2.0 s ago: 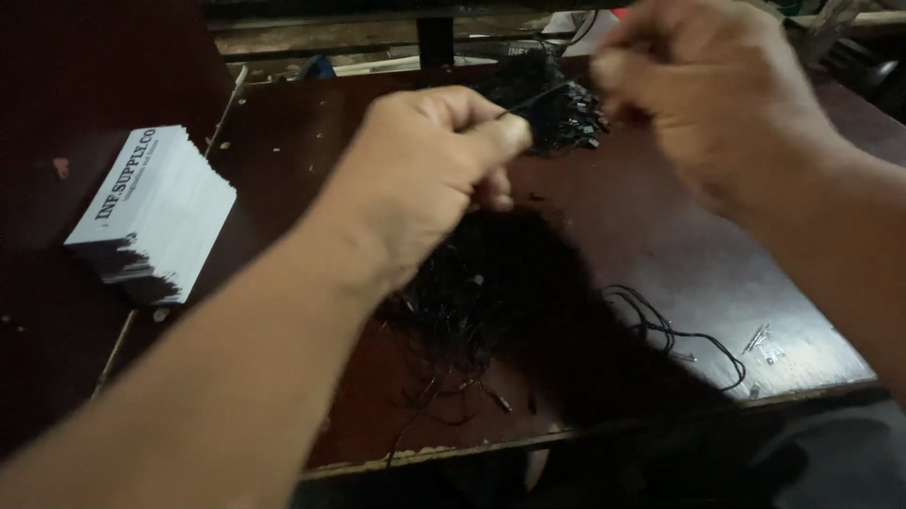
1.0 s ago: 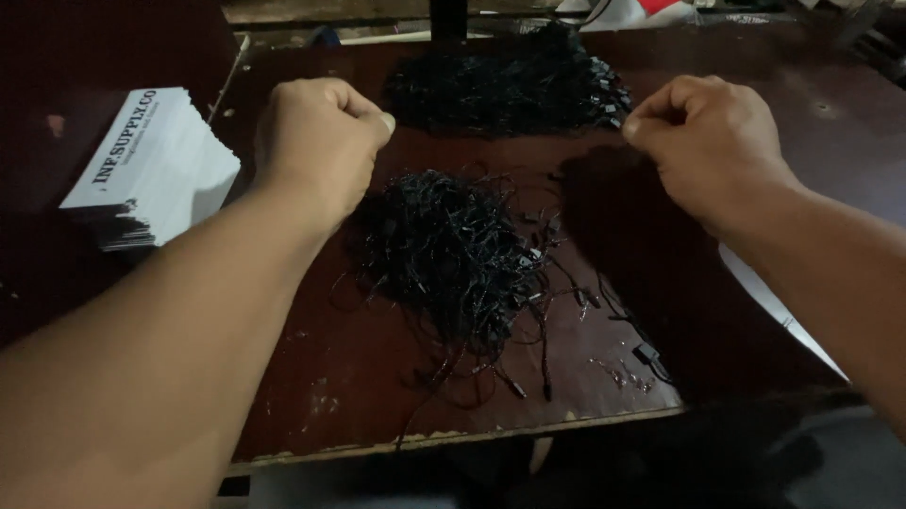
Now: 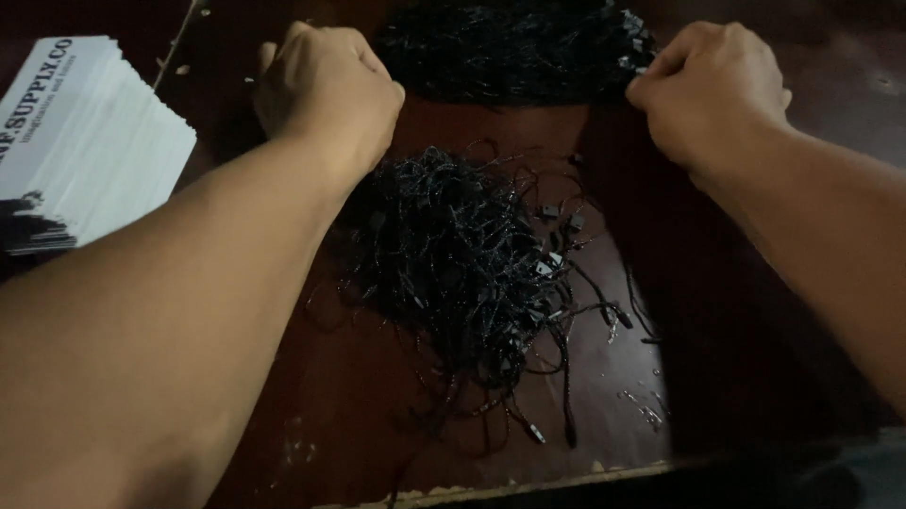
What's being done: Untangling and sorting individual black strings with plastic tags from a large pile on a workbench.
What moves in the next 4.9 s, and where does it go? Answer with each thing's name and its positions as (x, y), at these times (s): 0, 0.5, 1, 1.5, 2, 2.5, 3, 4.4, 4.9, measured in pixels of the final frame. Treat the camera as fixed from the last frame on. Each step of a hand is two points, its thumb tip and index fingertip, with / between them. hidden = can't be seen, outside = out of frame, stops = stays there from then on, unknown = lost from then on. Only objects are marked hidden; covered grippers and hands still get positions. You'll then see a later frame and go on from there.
tangled pile of black tag strings: (456, 257) (456, 257) (460, 254) (465, 262) (467, 261) (465, 264) (472, 271) (489, 320) (515, 405)
black string with plastic tag: hidden hidden hidden hidden hidden (564, 222) (592, 207) (718, 64) (669, 90)
left hand: (371, 89)/(391, 92) (362, 97)/(371, 100) (413, 182)/(394, 162) (418, 202)/(400, 159) (417, 195)/(397, 148) (412, 194)/(397, 155) (454, 207)/(422, 168) (455, 184)/(453, 193) (667, 150)/(616, 45)
right hand: (637, 91)/(643, 92) (661, 78)/(668, 89) (613, 207)/(596, 194) (600, 229)/(586, 191) (593, 230)/(575, 197) (588, 223)/(585, 217) (625, 182)/(625, 197) (826, 9)/(797, 14) (680, 48)/(694, 65)

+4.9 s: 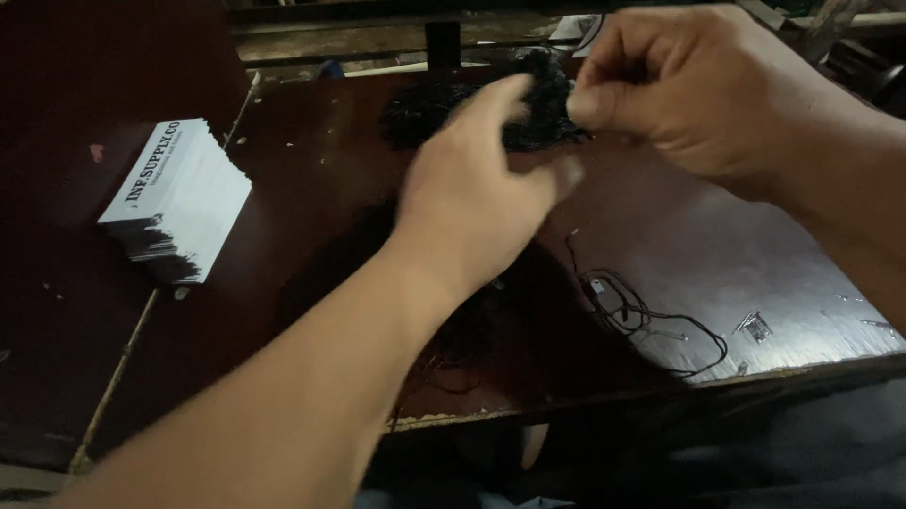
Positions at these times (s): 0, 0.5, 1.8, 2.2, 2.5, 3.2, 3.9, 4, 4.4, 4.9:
tangled pile of black tag strings: (450, 314) (450, 314) (442, 275) (409, 260) stops
black string with plastic tag: (573, 127) (586, 89) (679, 157) (601, 130) (605, 96) (530, 97) (498, 153) (497, 151) (486, 147) (490, 148)
left hand: (569, 163)/(533, 101) (617, 108)/(600, 99) (397, 233)/(452, 212) (586, 145)/(551, 71) (583, 94)/(539, 72) (395, 111)/(403, 126) (385, 153)/(385, 166) (382, 157)/(387, 169) (378, 149)/(383, 170) (386, 140)/(390, 153)
right hand: (575, 100)/(584, 110) (592, 60)/(593, 56) (730, 106)/(749, 108) (630, 124)/(611, 115) (631, 98)/(621, 84) (665, 78)/(673, 67) (605, 147)/(601, 134) (605, 148)/(603, 141) (596, 146)/(586, 154) (587, 134)/(591, 133)

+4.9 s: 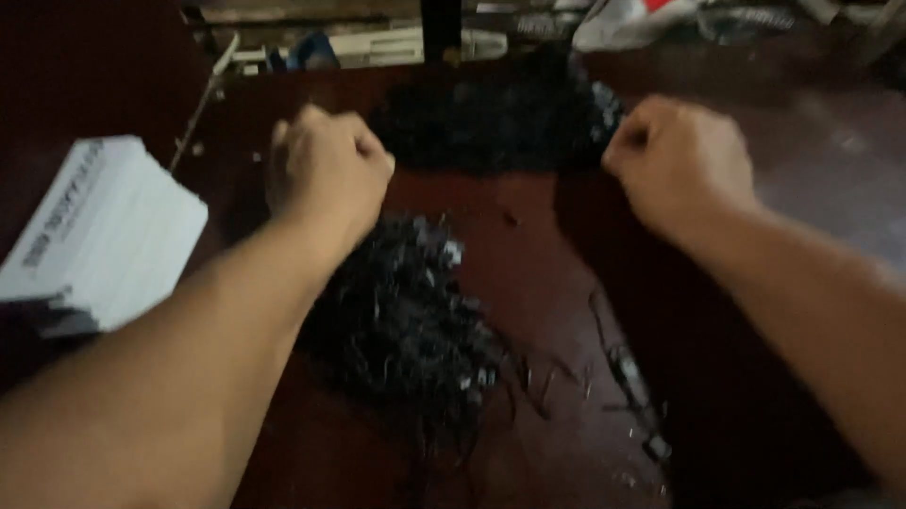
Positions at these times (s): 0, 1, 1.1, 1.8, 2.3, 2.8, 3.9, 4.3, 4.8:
tangled pile of black tag strings: (399, 318) (431, 327) (429, 326) (428, 326) (431, 328) (431, 333) (429, 343) stops
black string with plastic tag: hidden hidden hidden (504, 324) (510, 306) (507, 312) (515, 292) (515, 296) (529, 297)
left hand: (374, 154)/(379, 169) (434, 281)/(417, 243) (432, 280)/(418, 246) (433, 280)/(417, 249) (433, 279)/(419, 254) (432, 279)/(417, 254) (416, 279)/(399, 246) stops
right hand: (615, 154)/(618, 152) (538, 302)/(529, 281) (532, 307)/(517, 277) (521, 336)/(524, 319) (531, 311)/(540, 298) (528, 319)/(531, 301) (544, 286)/(566, 288) (544, 288)/(570, 294) (564, 285)/(575, 286)

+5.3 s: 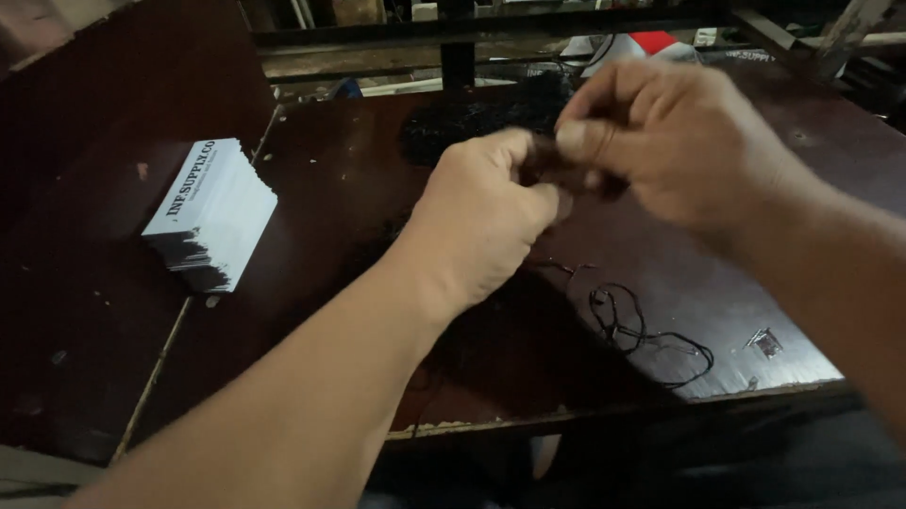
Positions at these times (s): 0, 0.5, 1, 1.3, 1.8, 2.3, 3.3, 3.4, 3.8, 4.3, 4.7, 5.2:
tangled pile of black tag strings: (446, 322) (427, 263) (508, 282) (505, 266) stops
black string with plastic tag: (549, 153) (620, 194) (586, 213) (585, 207) (581, 134) (535, 164) (513, 170) (511, 169) (511, 165) hidden hidden hidden
left hand: (563, 196)/(573, 170) (439, 231)/(445, 236) (520, 212)/(533, 195) (509, 249)/(491, 216) (580, 143)/(584, 152) (418, 189)/(422, 209) (407, 170)/(410, 191) (404, 164)/(410, 186) (408, 154)/(410, 167) (421, 167)/(414, 172) (485, 233)/(472, 227) (477, 229)/(468, 230)
right hand: (570, 137)/(567, 142) (687, 158)/(700, 156) (624, 191)/(617, 197) (619, 186)/(611, 196) (586, 92)/(586, 108) (649, 131)/(645, 136) (613, 159)/(614, 168) (609, 157)/(613, 162) (605, 151)/(612, 158) (585, 175)/(586, 179) (557, 228)/(562, 224) (572, 220)/(580, 220)

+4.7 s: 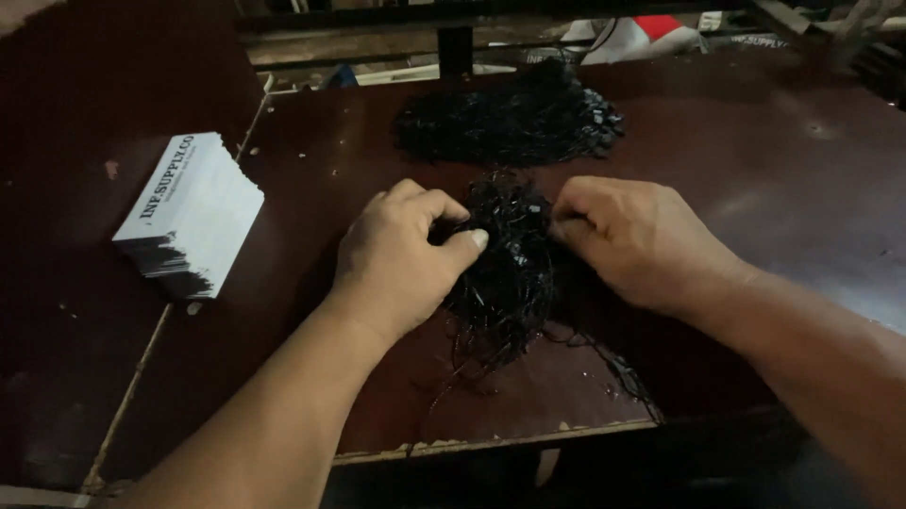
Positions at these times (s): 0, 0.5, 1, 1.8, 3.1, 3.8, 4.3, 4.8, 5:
tangled pile of black tag strings: (498, 269) (500, 266) (497, 268) (497, 268) (499, 287) (487, 291) stops
black string with plastic tag: (546, 226) (556, 214) (558, 205) (565, 172) (723, 157) (614, 112) (538, 164) (570, 179) (580, 191)
left hand: (481, 234)/(468, 227) (472, 230)/(463, 230) (470, 206)/(455, 202) (568, 146)/(525, 80) (456, 258)/(483, 203) (579, 143)/(574, 170) (399, 184)/(418, 195) (457, 195)/(467, 197) (476, 220)/(474, 242)
right hand: (558, 228)/(564, 224) (574, 220)/(582, 219) (584, 207)/(577, 208) (547, 186)/(511, 161) (746, 161)/(762, 139) (633, 86)/(644, 68) (666, 144)/(665, 131) (660, 149)/(657, 139) (663, 158)/(660, 146)

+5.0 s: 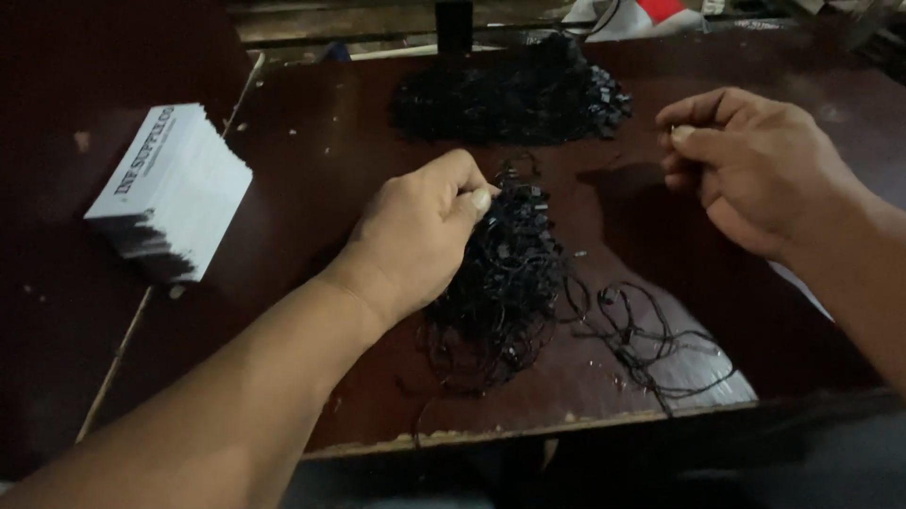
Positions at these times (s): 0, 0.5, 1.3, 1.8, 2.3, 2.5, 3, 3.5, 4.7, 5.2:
black string with plastic tag: (587, 167) (543, 167) (531, 170) (507, 134) (508, 139) (508, 140) (511, 133) hidden hidden hidden
black string with plastic tag: hidden hidden hidden hidden hidden hidden hidden hidden (561, 210) (578, 200)
left hand: (478, 196)/(476, 219) (458, 173)/(472, 188) (456, 154)/(465, 175) (392, 127)/(401, 151) (400, 146)/(398, 168) (400, 144)/(401, 166) (409, 136)/(406, 158) (405, 130)/(395, 138) (470, 211)/(461, 220) (468, 210)/(461, 221)
right hand: (675, 134)/(673, 120) (624, 173)/(606, 160) (622, 177)/(591, 164) (611, 157)/(606, 111) (603, 162)/(613, 123) (597, 163)/(610, 123) (596, 162)/(611, 124) (605, 160)/(607, 126) (580, 214)/(582, 209) (621, 183)/(605, 196)

